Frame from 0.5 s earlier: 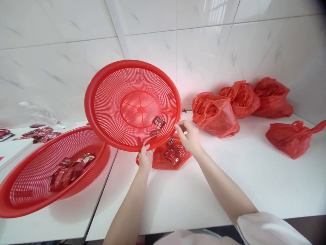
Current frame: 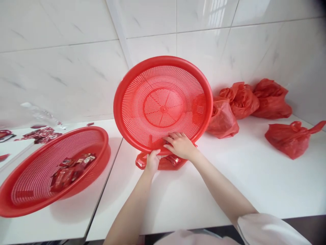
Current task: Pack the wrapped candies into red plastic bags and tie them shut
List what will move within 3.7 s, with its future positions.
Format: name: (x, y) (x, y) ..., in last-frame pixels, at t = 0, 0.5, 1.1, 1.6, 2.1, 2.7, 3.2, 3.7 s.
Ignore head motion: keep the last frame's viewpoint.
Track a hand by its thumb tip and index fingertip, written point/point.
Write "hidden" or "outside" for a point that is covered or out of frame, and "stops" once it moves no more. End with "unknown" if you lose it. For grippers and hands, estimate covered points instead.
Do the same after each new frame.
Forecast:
red plastic colander basket: (163, 105) (153, 106) (122, 113) (125, 109) (125, 109) (128, 109) (166, 86) (215, 46)
couple of dark red wrapped candies: (165, 135) (171, 142) (167, 167) (165, 167) hidden hidden hidden hidden
open red plastic bag: (166, 162) (166, 162) (166, 162) (167, 152) stops
left hand: (161, 149)/(160, 140) (157, 146)/(157, 139) (145, 144)/(147, 141) (147, 144)/(147, 142) (147, 144)/(146, 140) (146, 143)/(147, 140) (141, 140)/(130, 131) (115, 150)/(101, 150)
right hand: (164, 146)/(164, 139) (170, 144)/(167, 144) (169, 143)/(165, 142) (169, 171)/(167, 168) (175, 160)/(168, 150) (172, 141)/(168, 128) (189, 125)/(191, 120) (220, 114)/(229, 107)

